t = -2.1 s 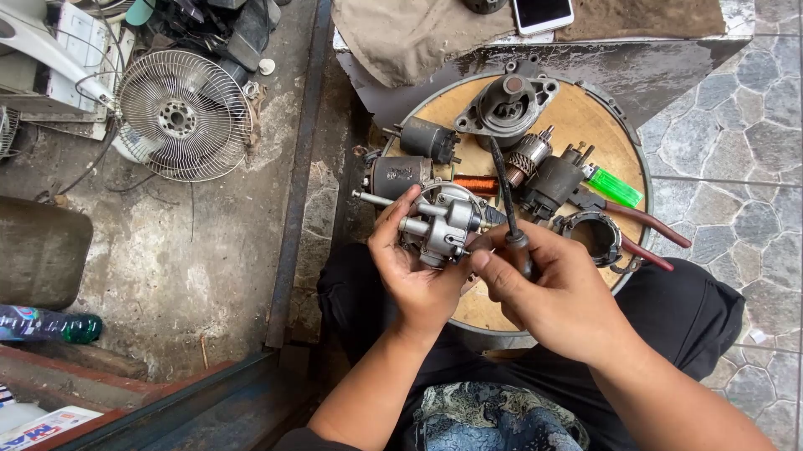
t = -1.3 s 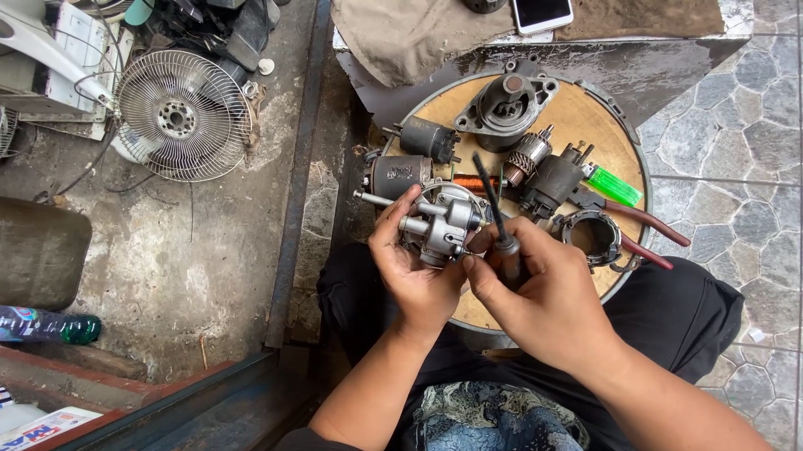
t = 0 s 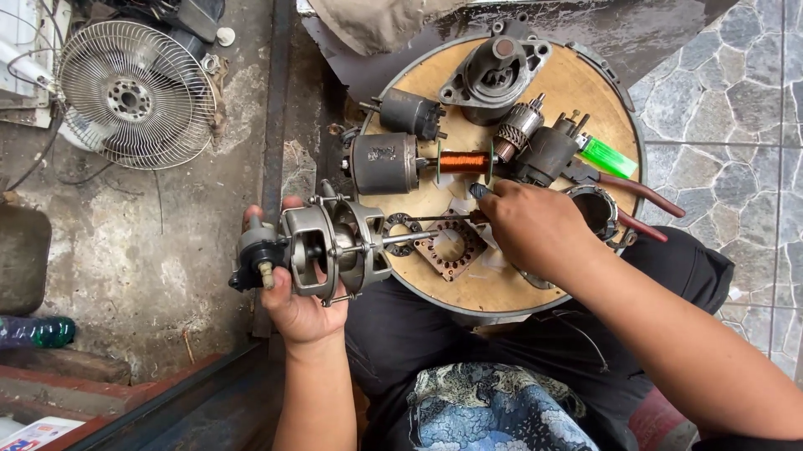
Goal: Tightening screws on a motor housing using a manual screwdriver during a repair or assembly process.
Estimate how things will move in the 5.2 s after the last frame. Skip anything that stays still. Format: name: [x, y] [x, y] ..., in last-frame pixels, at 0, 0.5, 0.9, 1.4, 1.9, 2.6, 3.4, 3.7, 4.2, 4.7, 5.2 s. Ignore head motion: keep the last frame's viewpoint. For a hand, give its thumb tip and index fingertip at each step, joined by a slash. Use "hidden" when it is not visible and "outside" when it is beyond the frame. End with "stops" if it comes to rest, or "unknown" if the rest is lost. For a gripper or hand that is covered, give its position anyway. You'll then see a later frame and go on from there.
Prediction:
silver metal fan motor housing: [320, 248] [338, 243] [372, 222] [408, 221] [425, 221] [439, 236] [450, 243] [446, 243] [389, 214] [366, 206] [374, 207]
dark-handled screwdriver: [472, 217] [468, 212] [528, 189] [516, 220] [527, 201] [537, 206] [537, 228] [530, 225] [560, 201] [515, 238] [510, 232]
left hand: [279, 269]/[249, 211] [300, 258]/[270, 200] [334, 233]/[318, 179] [362, 231]/[341, 171] [436, 250]/[361, 200] [477, 280]/[387, 204] [502, 294]/[400, 176] [496, 287]/[394, 180] [431, 253]/[347, 176] [353, 244]/[368, 180] [344, 236]/[377, 185]
right hand: [500, 221]/[497, 221] [489, 224]/[487, 218] [519, 233]/[521, 195] [474, 289]/[487, 209] [478, 252]/[475, 185] [483, 236]/[480, 187] [494, 239]/[495, 187] [490, 245]/[489, 184] [534, 250]/[551, 220] [527, 280]/[507, 221] [522, 282]/[508, 220]

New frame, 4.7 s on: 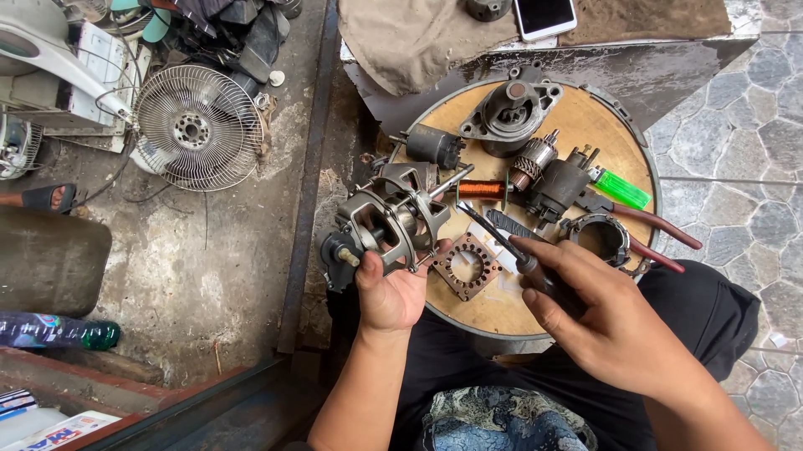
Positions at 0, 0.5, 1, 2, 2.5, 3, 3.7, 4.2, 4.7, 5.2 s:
silver metal fan motor housing: [389, 224] [396, 226] [439, 256] [462, 272] [463, 272] [462, 272] [468, 252] [469, 234] [456, 224] [439, 214]
dark-handled screwdriver: [519, 257] [515, 251] [523, 222] [524, 227] [525, 228] [525, 227] [533, 213] [534, 190] [502, 180] [499, 166]
left hand: [374, 256]/[392, 202] [368, 249]/[400, 207] [469, 307]/[400, 203] [457, 270]/[432, 224] [458, 266]/[436, 223] [462, 270]/[435, 222] [492, 276]/[367, 211] [451, 310]/[432, 183] [429, 261]/[439, 199] [400, 244]/[437, 205]
right hand: [530, 295]/[513, 242] [525, 296]/[513, 240] [485, 277]/[492, 217] [493, 275]/[495, 234] [498, 274]/[498, 233] [497, 271]/[499, 232] [499, 249]/[505, 235] [510, 230]/[523, 226] [489, 216]/[497, 189] [481, 195]/[494, 177]

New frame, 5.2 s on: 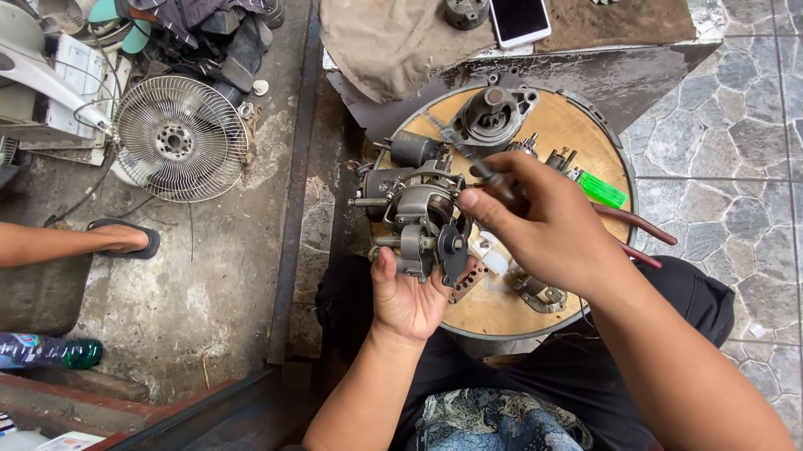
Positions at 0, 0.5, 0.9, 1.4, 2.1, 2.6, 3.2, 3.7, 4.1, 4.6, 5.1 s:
silver metal fan motor housing: [424, 218] [421, 223] [423, 229] [426, 232] [425, 234] [440, 235] [425, 231] [425, 232] [429, 236] [424, 237] [399, 219]
dark-handled screwdriver: [479, 169] [491, 226] [491, 242] [493, 250] [497, 253] [509, 255] [502, 250] [518, 245] [484, 255] [487, 256] [514, 247]
left hand: [385, 248]/[421, 209] [393, 256]/[422, 215] [406, 270]/[419, 215] [413, 277]/[423, 218] [428, 282]/[404, 208] [433, 282]/[423, 205] [412, 271]/[397, 200] [415, 274]/[399, 212] [414, 279]/[416, 214] [432, 284]/[390, 190] [439, 268]/[353, 185]
right hand: [463, 198]/[475, 180] [456, 266]/[458, 239] [453, 278]/[455, 250] [455, 284]/[454, 257] [464, 285]/[463, 258] [469, 292]/[474, 270] [473, 286]/[469, 255] [523, 287]/[517, 239] [458, 292]/[461, 253] [467, 291]/[465, 256] [515, 293]/[517, 249]

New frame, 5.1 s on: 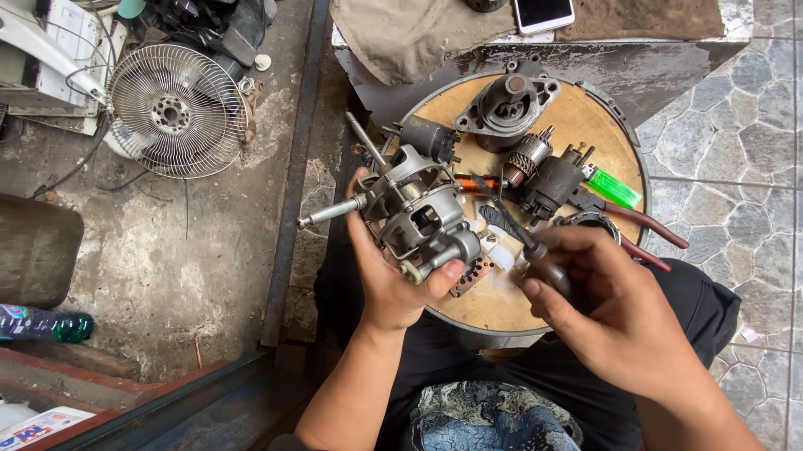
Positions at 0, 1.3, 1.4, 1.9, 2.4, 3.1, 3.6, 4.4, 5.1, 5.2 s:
silver metal fan motor housing: [414, 210] [391, 204] [391, 203] [387, 202] [387, 204] [382, 209] [385, 205] [403, 207] [415, 203] [414, 202]
dark-handled screwdriver: [531, 246] [505, 270] [504, 270] [501, 269] [500, 270] [493, 278] [493, 274] [497, 274] [505, 275] [506, 274]
left hand: [455, 264]/[366, 172] [447, 243]/[331, 175] [446, 241]/[331, 176] [444, 240]/[330, 176] [441, 241]/[329, 179] [435, 246]/[322, 181] [441, 243]/[327, 183] [451, 243]/[349, 186] [459, 239]/[362, 182] [459, 238]/[362, 180]
right hand: [530, 293]/[534, 248] [527, 279]/[514, 280] [520, 281]/[509, 288] [508, 286]/[509, 279] [500, 291]/[515, 271] [497, 294]/[485, 299] [500, 288]/[485, 296] [516, 288]/[493, 299] [514, 294]/[502, 282] [512, 294]/[505, 274]

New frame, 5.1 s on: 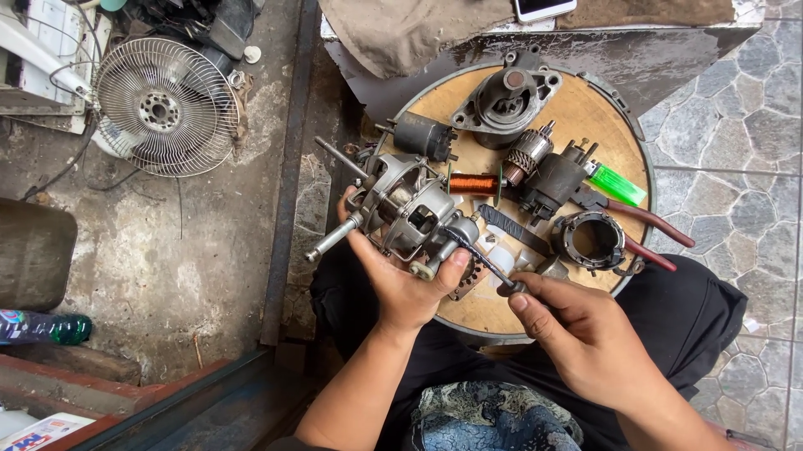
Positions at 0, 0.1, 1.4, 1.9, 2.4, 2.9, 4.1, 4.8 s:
silver metal fan motor housing: [410, 210] [410, 209] [397, 219] [390, 220] [389, 218] [388, 219] [377, 204] [403, 206]
dark-handled screwdriver: [507, 282] [507, 281] [508, 286] [511, 279] [507, 279] [506, 280] [511, 271] [493, 223]
left hand: [457, 249]/[354, 189] [457, 248]/[354, 186] [445, 256]/[335, 197] [443, 259]/[330, 196] [440, 254]/[328, 197] [437, 253]/[325, 198] [388, 238]/[352, 184] [381, 243]/[383, 191]
right hand: [516, 303]/[503, 288] [514, 303]/[506, 280] [513, 309]/[524, 284] [532, 302]/[528, 282] [523, 297]/[523, 274] [532, 300]/[525, 280] [533, 307]/[521, 273] [445, 284]/[468, 240]

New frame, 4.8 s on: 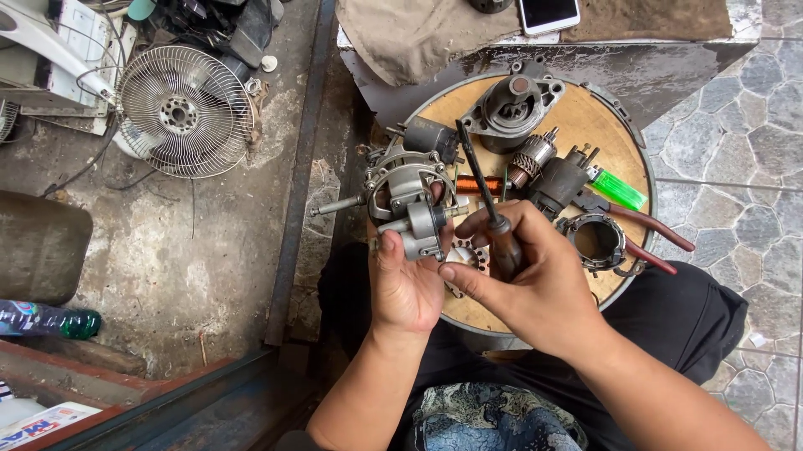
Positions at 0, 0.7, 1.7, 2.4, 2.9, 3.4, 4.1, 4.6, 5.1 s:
silver metal fan motor housing: [410, 200] [427, 199] [444, 251] [435, 251] [431, 248] [441, 251] [450, 248] [457, 244] [455, 243]
dark-handled screwdriver: [494, 215] [498, 211] [471, 269] [467, 271] [481, 262] [483, 280] [490, 268] [490, 256] [489, 255]
left hand: [389, 233]/[392, 188] [420, 279]/[404, 192] [390, 286]/[425, 201] [422, 275]/[431, 210] [414, 282]/[422, 211] [429, 287]/[429, 209] [437, 286]/[438, 209] [430, 265]/[439, 206] [431, 265]/[436, 203]
right hand: [448, 272]/[471, 231] [452, 251]/[490, 209] [467, 300]/[451, 257] [464, 303]/[446, 250] [468, 301]/[459, 248] [481, 312]/[454, 262] [497, 279]/[475, 266] [501, 267]/[474, 259] [501, 268]/[472, 254]

